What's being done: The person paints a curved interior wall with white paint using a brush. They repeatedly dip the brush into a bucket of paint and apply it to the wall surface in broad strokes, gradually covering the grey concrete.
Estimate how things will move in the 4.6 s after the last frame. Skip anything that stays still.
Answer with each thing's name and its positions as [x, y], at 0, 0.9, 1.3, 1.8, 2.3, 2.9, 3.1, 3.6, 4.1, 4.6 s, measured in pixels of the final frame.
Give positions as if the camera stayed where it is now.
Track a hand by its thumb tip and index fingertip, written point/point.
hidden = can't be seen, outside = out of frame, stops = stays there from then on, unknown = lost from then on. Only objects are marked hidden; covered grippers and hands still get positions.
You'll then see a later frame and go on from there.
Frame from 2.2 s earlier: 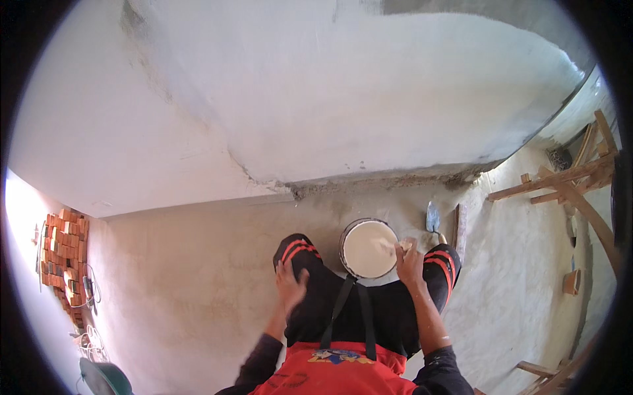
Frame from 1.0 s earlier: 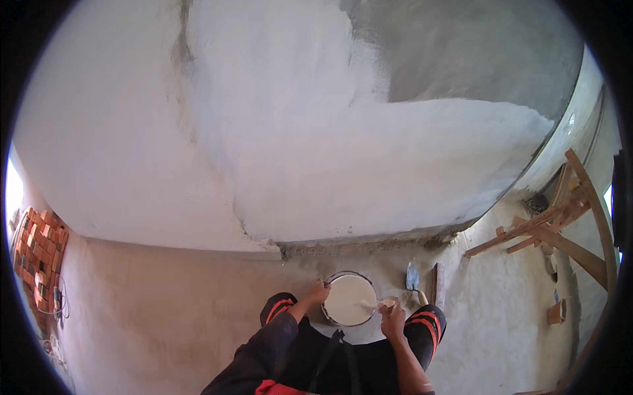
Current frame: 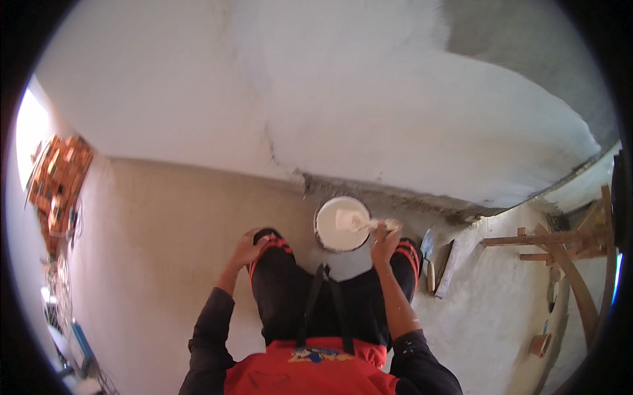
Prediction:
paint-covered flat brush: [365, 222] [367, 232] [364, 235] [361, 228] [375, 210] [482, 87] [509, 14] hidden outside outside
left hand: [267, 239]/[259, 226] [298, 268]/[282, 248] [297, 267]/[282, 247] stops
right hand: [380, 223]/[385, 223] [378, 235]/[384, 233] [376, 239]/[381, 236] [371, 235]/[376, 231] [398, 206]/[401, 203] [534, 88]/[531, 82] unknown

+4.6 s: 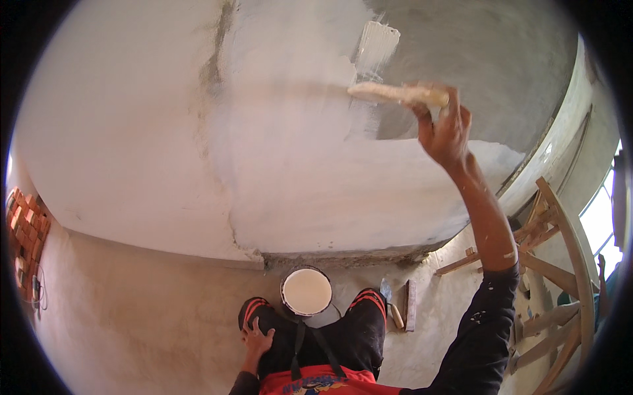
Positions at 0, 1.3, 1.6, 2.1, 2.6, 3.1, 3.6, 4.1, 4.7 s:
paint-covered flat brush: [396, 94] [362, 140] [407, 52] [377, 91] [397, 58] [432, 4] [382, 119] outside [384, 43]
right hand: [407, 103]/[420, 88] [372, 155]/[376, 138] [420, 53]/[427, 36] [373, 120]/[371, 115] [405, 55]/[412, 37] [426, 10]/outside [391, 129]/[392, 115] outside [390, 63]/[385, 55]

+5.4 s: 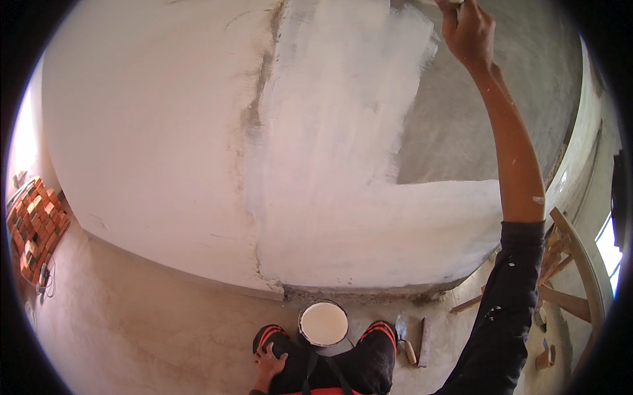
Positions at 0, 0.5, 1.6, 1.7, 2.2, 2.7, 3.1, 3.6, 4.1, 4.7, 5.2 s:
paint-covered flat brush: [450, 3] [388, 123] [432, 76] [428, 100] [376, 215] [411, 159] [417, 134] [389, 217] [422, 198] [376, 210] [439, 183]
right hand: outside [389, 152]/[382, 146] [428, 94]/[426, 86] [420, 123]/[418, 118] [375, 246]/[371, 241] [416, 166]/[418, 155] [410, 154]/[409, 147] [389, 235]/[392, 226] [419, 207]/[428, 199] [381, 217]/[382, 204] [451, 178]/[459, 166]

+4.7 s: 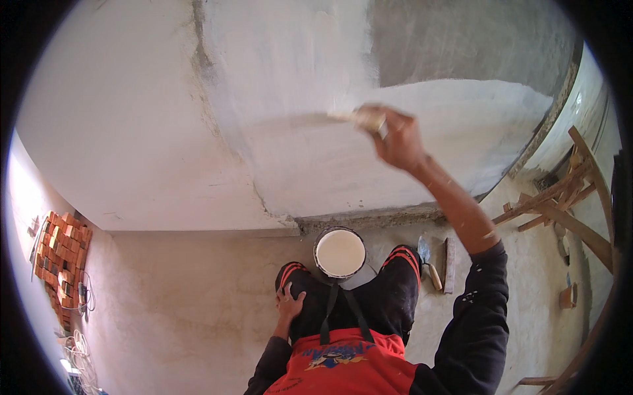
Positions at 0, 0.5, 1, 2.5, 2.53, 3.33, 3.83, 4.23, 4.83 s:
paint-covered flat brush: [358, 118] [425, 77] [443, 95] [459, 92] [451, 94] [458, 92] [418, 96] [401, 103] [399, 130]
right hand: [366, 126]/[362, 111] [437, 69]/[446, 56] [476, 100]/[477, 98] [459, 98]/[481, 101] [449, 101]/[471, 102] [466, 104]/[489, 108] [405, 116]/[421, 115] [395, 131]/[403, 130] [395, 150]/[402, 147]

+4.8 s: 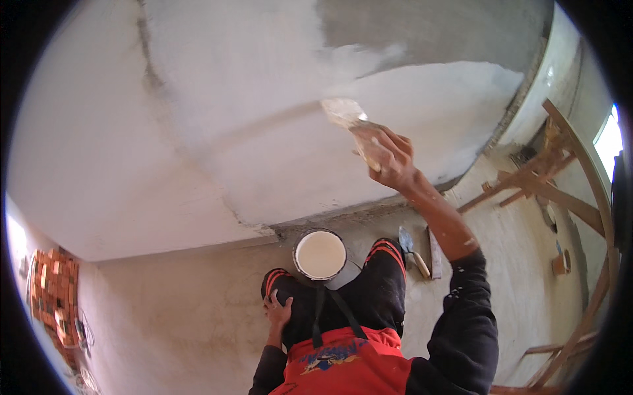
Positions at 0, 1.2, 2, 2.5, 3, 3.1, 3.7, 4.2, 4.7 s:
paint-covered flat brush: [356, 126] [368, 136] [343, 236] [352, 252] [374, 252] [370, 250] [384, 254] [352, 267] [357, 264]
left hand: [290, 300]/[273, 291] [288, 301]/[271, 291] [293, 309]/[272, 299] [284, 328]/[275, 316] [292, 337]/[291, 328] [293, 335]/[292, 327] [294, 334]/[294, 325] stops
right hand: [355, 147]/[361, 144] [371, 143]/[391, 135] [349, 224]/[353, 218] [369, 246]/[371, 243] [393, 248]/[394, 247] [390, 247]/[390, 246] [405, 252]/[404, 249] [374, 281]/[366, 281] [378, 282]/[370, 280]

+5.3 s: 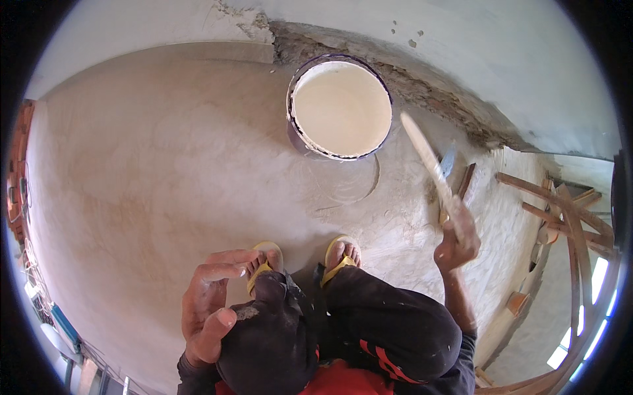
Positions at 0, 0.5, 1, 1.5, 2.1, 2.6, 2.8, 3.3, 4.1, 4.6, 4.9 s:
paint-covered flat brush: [434, 172] [403, 172] [398, 165] [486, 155] [383, 89] [375, 101] [393, 100] [415, 122] [395, 143] [412, 142] [398, 159]
left hand: [232, 315]/[240, 269] [221, 317]/[227, 270] [225, 315]/[232, 269] [233, 316]/[243, 273] [220, 327]/[223, 284] [218, 331]/[219, 290] unknown
right hand: [448, 217]/[447, 208] [434, 201]/[431, 189] [436, 192]/[439, 181] [521, 192]/[515, 172] [392, 74]/[405, 63] [372, 72]/[388, 64] [399, 57]/[412, 62] [453, 114]/[448, 115] [431, 156]/[423, 149] [434, 159]/[435, 156] [396, 177]/[415, 168]

